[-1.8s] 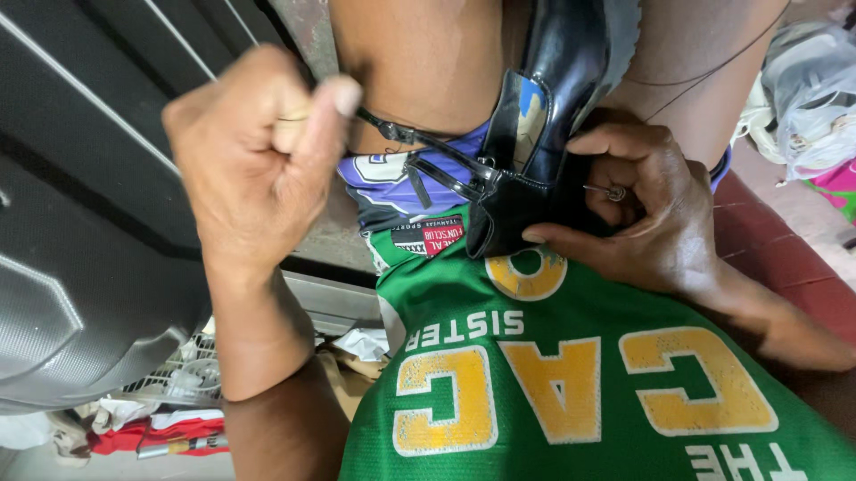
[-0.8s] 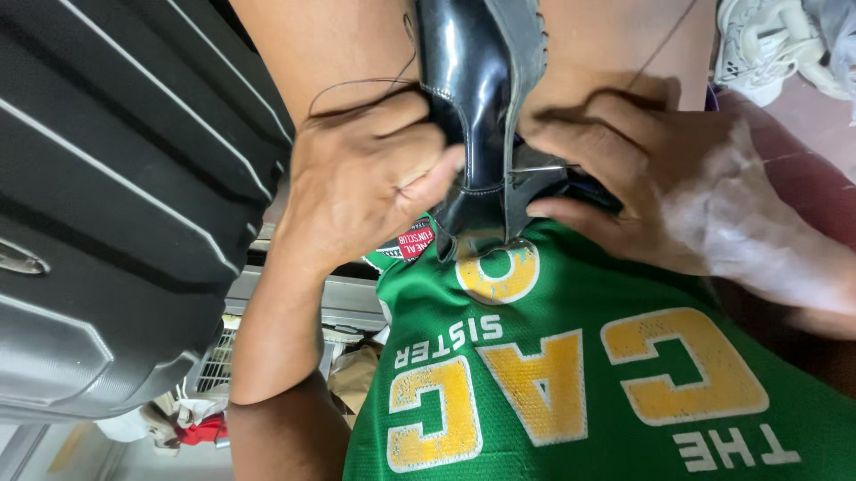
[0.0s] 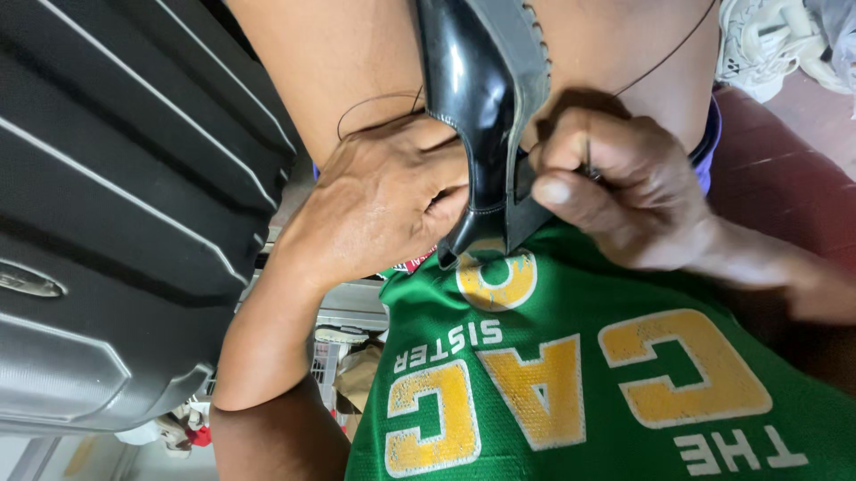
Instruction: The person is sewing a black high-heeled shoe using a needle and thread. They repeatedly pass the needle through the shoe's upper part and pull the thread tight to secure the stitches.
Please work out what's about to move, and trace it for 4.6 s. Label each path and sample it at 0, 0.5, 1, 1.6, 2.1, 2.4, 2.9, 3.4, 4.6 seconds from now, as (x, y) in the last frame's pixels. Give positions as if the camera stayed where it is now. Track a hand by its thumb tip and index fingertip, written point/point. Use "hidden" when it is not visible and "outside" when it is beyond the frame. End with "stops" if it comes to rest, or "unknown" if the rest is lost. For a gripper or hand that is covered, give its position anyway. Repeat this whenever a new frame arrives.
black high-heeled shoe: (488, 120) (490, 114) (512, 136) (484, 110) (472, 111) (473, 113) (486, 110) (481, 115) (495, 113)
sewing needle (awl): (588, 166) hidden hidden hidden (525, 176) (520, 177) (515, 173) (516, 174) (524, 170)
black sewing thread: (655, 67) (680, 31) (736, 78) (639, 64) (623, 74) (628, 73) (641, 78) (631, 66) (639, 62)
left hand: (459, 189)/(456, 187) (473, 179)/(464, 172) (491, 220)/(481, 211) (451, 194)/(451, 166) (444, 192)/(438, 170) (451, 196)/(460, 161) (467, 196)/(475, 164) (218, 145)/(239, 172) (454, 166)/(457, 146)
right hand: (547, 189)/(576, 197) (626, 136)/(611, 166) (661, 131)/(627, 165) (597, 190)/(575, 168) (582, 189)/(547, 165) (573, 197)/(542, 165) (562, 180)/(534, 162) (541, 179)/(545, 178) (550, 177)/(540, 161)

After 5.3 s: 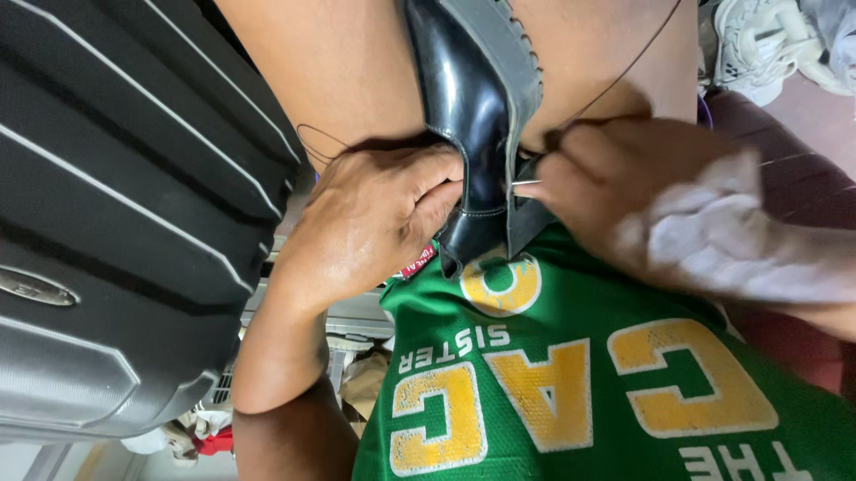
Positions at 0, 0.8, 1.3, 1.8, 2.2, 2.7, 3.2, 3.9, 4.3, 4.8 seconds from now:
black high-heeled shoe: (484, 123) (473, 103) (468, 105) (464, 89) (464, 81) (488, 119) (492, 124) (491, 126) (486, 127) (501, 139)
sewing needle (awl): (526, 183) (550, 179) hidden hidden hidden (556, 179) (562, 185) (562, 179) (679, 170) hidden
black sewing thread: (629, 67) (612, 71) (673, 51) (626, 98) (598, 33) (604, 49) (622, 57) (628, 44) (323, 92) (684, 80)
left hand: (464, 190)/(455, 178) (519, 186)/(524, 164) (512, 215)/(550, 142) (558, 250)/(535, 84) (548, 246)/(540, 105) (482, 179)/(467, 159) (312, 118)/(253, 189) (465, 188)/(433, 177) (447, 170)/(449, 169) (475, 210)/(460, 206)
right hand: (577, 207)/(593, 169) (568, 203)/(610, 162) (606, 206)/(609, 196) (563, 186)/(553, 150) (573, 193)/(557, 153) (510, 249)/(536, 128) (499, 233)/(529, 123) (564, 222)/(565, 143) (623, 188)/(633, 191) (557, 196)/(580, 208)

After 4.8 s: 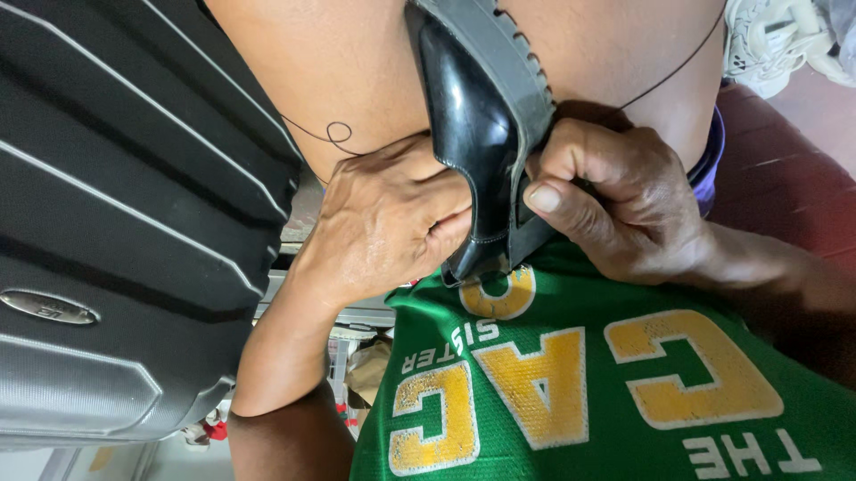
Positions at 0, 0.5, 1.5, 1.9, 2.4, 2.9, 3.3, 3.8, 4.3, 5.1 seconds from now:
black high-heeled shoe: (490, 140) (477, 122) (463, 120) (468, 123) (462, 122) (465, 126) (475, 122) (477, 114) (468, 114) (460, 108)
black sewing thread: (669, 76) (586, 101) (645, 74) (658, 66) (651, 62) (663, 53) (672, 42) (681, 42) (646, 61) (327, 156)
left hand: (467, 211)/(451, 208) (446, 196)/(431, 165) (441, 185)/(436, 157) (451, 197)/(463, 154) (443, 184)/(443, 156) (342, 169)/(346, 167) (439, 191)/(436, 152) (393, 157)/(407, 152) (451, 169)/(445, 159) (497, 211)/(460, 172)
right hand: (546, 195)/(570, 207) (630, 136)/(613, 117) (560, 177)/(523, 151) (570, 197)/(520, 157) (539, 165)/(514, 150) (523, 174)/(513, 161) (538, 163)/(525, 148) (541, 170)/(524, 156) (540, 174)/(509, 140) (596, 168)/(670, 153)

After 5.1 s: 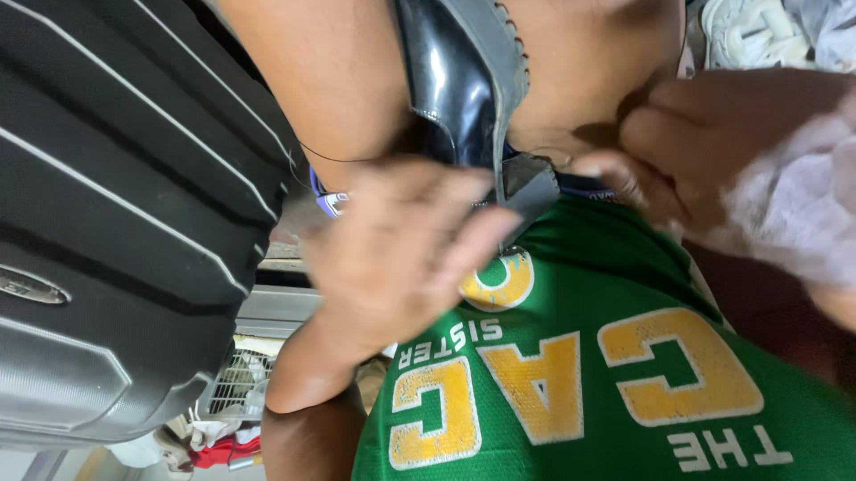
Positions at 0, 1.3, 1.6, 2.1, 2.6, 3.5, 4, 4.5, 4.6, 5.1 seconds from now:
black high-heeled shoe: (468, 114) (458, 87) (463, 90) (489, 118) (483, 126) (472, 126) (491, 124) (495, 134) (487, 134) (473, 130)
sewing needle (awl): hidden hidden hidden (554, 181) (537, 175) hidden hidden hidden hidden (527, 164)
black sewing thread: (334, 159) (541, 213) (647, 68) (640, 62) (393, 147) (593, 145) (553, 139) (560, 153) (582, 149) (584, 62)
left hand: (502, 213)/(469, 174) (557, 241)/(511, 82) (552, 230)/(515, 101) (457, 177)/(429, 169) (338, 136)/(316, 130) (382, 131)/(358, 143) (478, 163)/(422, 184) (471, 170)/(411, 204) (471, 184)/(436, 171) (444, 190)/(442, 161)
right hand: (594, 175)/(664, 162) (614, 163)/(600, 129) (577, 176)/(547, 123) (511, 250)/(531, 127) (517, 245)/(526, 106) (646, 147)/(652, 135) (617, 156)/(622, 174) (618, 137)/(629, 158) (644, 137)/(648, 147) (575, 176)/(549, 152)

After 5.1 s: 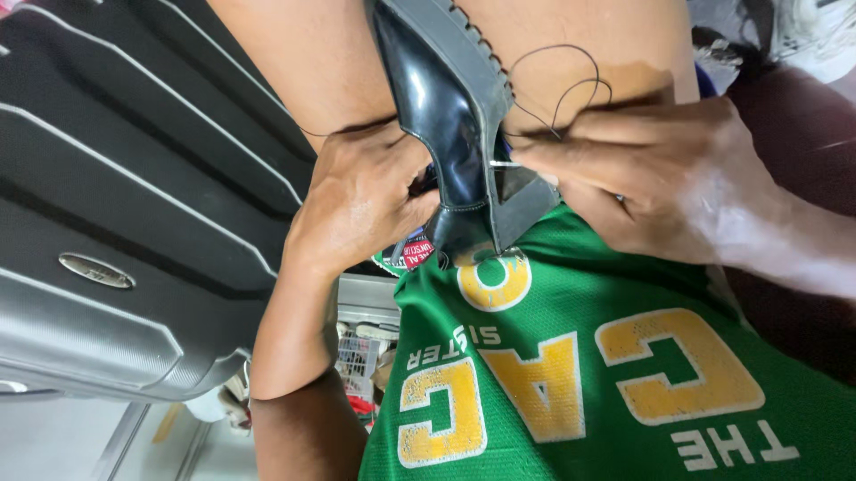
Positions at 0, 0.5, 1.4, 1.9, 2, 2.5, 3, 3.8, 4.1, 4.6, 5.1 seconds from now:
black high-heeled shoe: (457, 127) (455, 127) (455, 129) (456, 132) (467, 126) (463, 129) (458, 123) (449, 126) (448, 108) (456, 120) (439, 86)
sewing needle (awl): (504, 163) (499, 159) (493, 161) (489, 162) (498, 153) (495, 163) (491, 159) (574, 126) (563, 158) (547, 163) (530, 170)
black sewing thread: (568, 51) (567, 47) (556, 39) (555, 36) (541, 28) (552, 34) (563, 28) (545, 122) (575, 48) (539, 94) (480, 139)
left hand: (432, 189)/(426, 160) (433, 190)/(429, 155) (440, 182)/(428, 163) (190, 134)/(183, 148) (264, 142)/(258, 137) (350, 163)/(359, 165) (436, 170)/(431, 159) (407, 167)/(394, 153) (515, 186)/(518, 156) (429, 186)/(421, 129) (456, 156)/(455, 89)
right hand: (556, 173)/(525, 150) (553, 170)/(522, 147) (511, 159)/(507, 146) (510, 169)/(503, 150) (518, 162)/(514, 146) (517, 166)/(506, 151) (523, 170)/(502, 148) (603, 142)/(685, 138) (588, 189)/(656, 172) (552, 200)/(563, 156) (515, 208)/(519, 128)

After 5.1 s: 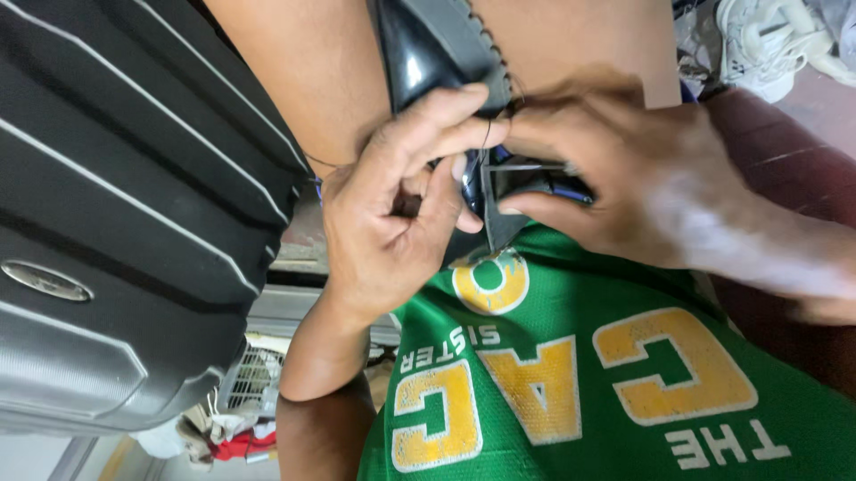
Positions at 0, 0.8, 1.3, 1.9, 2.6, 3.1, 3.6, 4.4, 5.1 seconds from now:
black high-heeled shoe: (444, 83) (435, 83) (429, 80) (455, 124) (469, 125) (463, 126) (470, 123) (472, 119) (461, 125)
sewing needle (awl): (530, 167) hidden hidden (525, 163) (543, 158) (555, 155) (638, 118) (548, 138) (503, 149)
black sewing thread: (487, 134) (522, 219) (534, 38) (547, 45) (539, 101) (360, 132) (330, 110) (590, 85) (603, 71)
left hand: (462, 151)/(463, 84) (530, 232)/(478, 92) (522, 220)/(468, 88) (412, 170)/(373, 197) (450, 174)/(419, 173) (276, 111)/(265, 149) (456, 158)/(410, 179) (446, 178)/(445, 140) (441, 188)/(446, 134)
right hand: (515, 205)/(520, 126) (546, 143)/(524, 119) (573, 167)/(533, 114) (478, 217)/(493, 98) (552, 181)/(554, 80) (559, 169)/(575, 142) (592, 159)/(607, 170) (604, 148)/(589, 128) (553, 167)/(522, 136)

